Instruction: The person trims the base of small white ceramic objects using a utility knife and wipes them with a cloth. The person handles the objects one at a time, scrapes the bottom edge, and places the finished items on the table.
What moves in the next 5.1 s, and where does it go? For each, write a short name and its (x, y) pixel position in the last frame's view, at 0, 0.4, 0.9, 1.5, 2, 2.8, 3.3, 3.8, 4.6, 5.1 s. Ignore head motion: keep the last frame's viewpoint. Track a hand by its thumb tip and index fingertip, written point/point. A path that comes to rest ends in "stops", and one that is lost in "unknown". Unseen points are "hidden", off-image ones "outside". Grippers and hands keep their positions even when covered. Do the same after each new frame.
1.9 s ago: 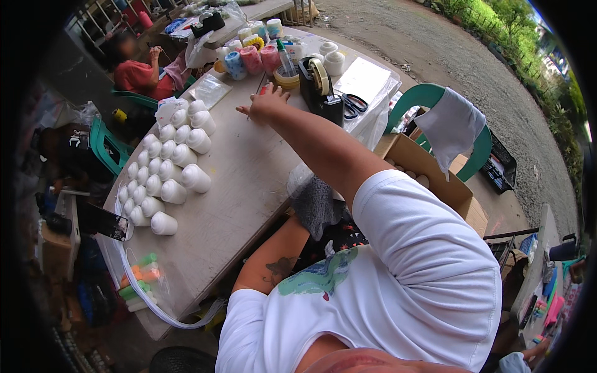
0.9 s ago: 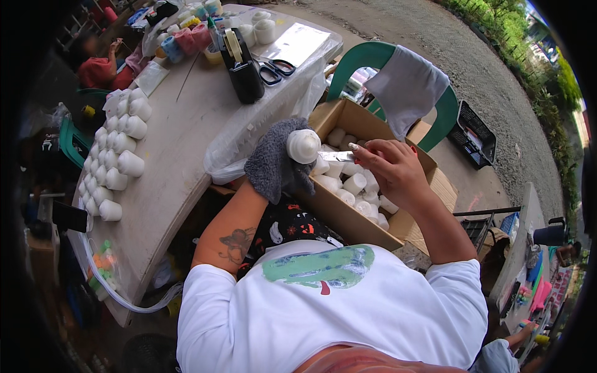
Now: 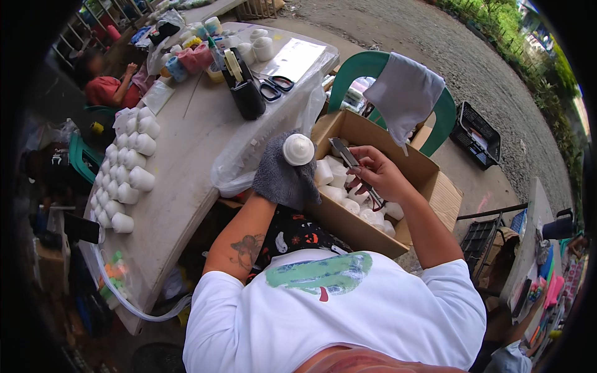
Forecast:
red utility knife: (356, 169) (354, 161) (323, 154) (332, 140) (329, 141) (355, 148) (369, 153) (369, 150) (369, 164) (367, 166)
small white ceramic jar: (298, 149) (290, 148) (288, 154) (299, 152) (299, 148) (308, 146) (308, 151) stops
dark grey cloth: (283, 176) (273, 174) (264, 172) (274, 171) (277, 167) (286, 163) (287, 169) (286, 168) (287, 162) (288, 162)
left hand: (315, 158)/(309, 151) (308, 156)/(299, 152) (298, 152)/(287, 142) (301, 156)/(289, 138) (301, 158)/(290, 139) (307, 163)/(297, 139) (309, 170)/(301, 145) (308, 166)/(299, 144) (302, 168)/(300, 145) (304, 164)/(300, 144)
right hand: (353, 170)/(346, 159) (348, 165)/(346, 154) (315, 154)/(313, 146) (330, 142)/(329, 135) (324, 146)/(315, 136) (335, 149)/(321, 143) (343, 169)/(330, 166) (339, 169)/(324, 166) (330, 162)/(321, 158) (332, 171)/(321, 163)

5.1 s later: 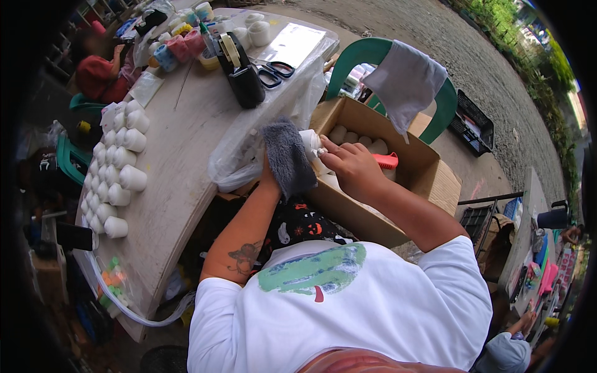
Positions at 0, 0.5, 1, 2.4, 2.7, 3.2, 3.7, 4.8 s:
red utility knife: (373, 159) (339, 171) (335, 151) (362, 157) (372, 160) (374, 158) (346, 157) (343, 155)
left hand: (306, 157)/(301, 137) (312, 163)/(310, 137) (314, 170)/(309, 139) (289, 132)/(294, 124) (283, 128)/(295, 124) (282, 126)/(297, 125) (281, 126)/(298, 123) (293, 137)/(293, 120)
right hand: (337, 165)/(325, 158) (325, 134)/(325, 130) (328, 153)/(323, 143) (331, 159)/(324, 151) (332, 160)/(325, 158) (333, 161)/(322, 154) (330, 149)/(328, 143) (334, 156)/(325, 147)

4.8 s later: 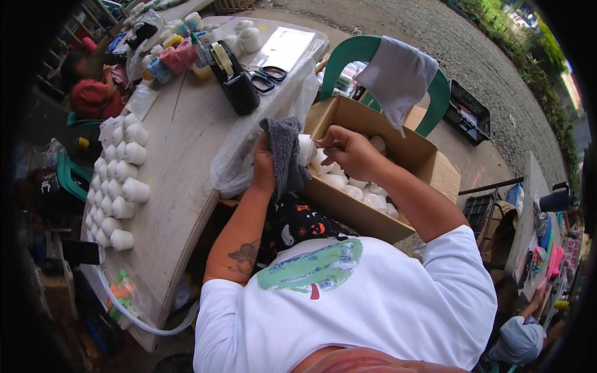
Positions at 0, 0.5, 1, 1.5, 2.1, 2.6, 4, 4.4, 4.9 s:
red utility knife: (340, 154) (340, 158) (332, 151) (364, 158) (369, 152) (371, 148) (349, 166) (329, 138) (329, 147)
small white ceramic jar: (305, 150) (297, 151) (297, 148) (302, 146) (307, 146) (308, 144) (278, 134) (283, 134) (284, 142)
dark grey cloth: (285, 155) (278, 161) (277, 160) (284, 156) (288, 154) (291, 153) (263, 165) (270, 163) (264, 156)
left hand: (289, 140)/(287, 123) (272, 130)/(297, 129) (290, 143)/(293, 133) (268, 125)/(288, 126) (278, 126)/(290, 124) (281, 125)/(298, 129) (290, 142)/(277, 129) (302, 151)/(285, 129) (292, 149)/(282, 131)
right hand: (330, 155)/(321, 147) (329, 154)/(324, 146) (324, 152)/(316, 144) (330, 159)/(317, 150) (338, 156)/(325, 152) (340, 163)/(329, 160) (337, 137)/(336, 132) (316, 134)/(317, 127) (312, 142)/(306, 135)

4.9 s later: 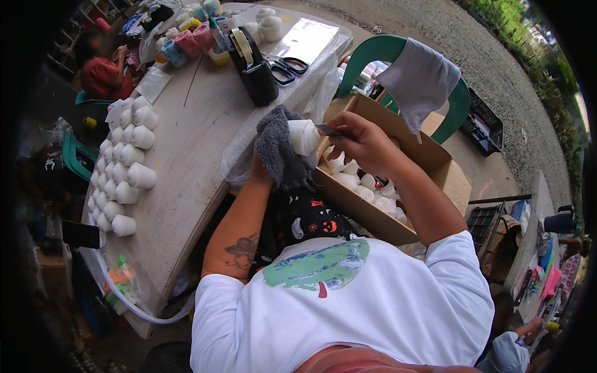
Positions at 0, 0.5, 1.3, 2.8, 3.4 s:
red utility knife: (349, 147) (349, 144) (350, 140) (380, 134) (358, 135)
small white ceramic jar: (302, 137) (309, 135) (317, 133) (311, 125) (312, 126)
dark grey cloth: (280, 150) (286, 142) (294, 146) stops
left hand: (309, 145)/(301, 126) (297, 131)/(296, 116) (312, 144)/(305, 127) (318, 139)/(301, 118) (313, 139)/(299, 118)
right hand: (332, 140)/(326, 132) (342, 142)/(332, 133) (348, 145)/(334, 135) (348, 133)/(332, 119) (351, 141)/(337, 129)

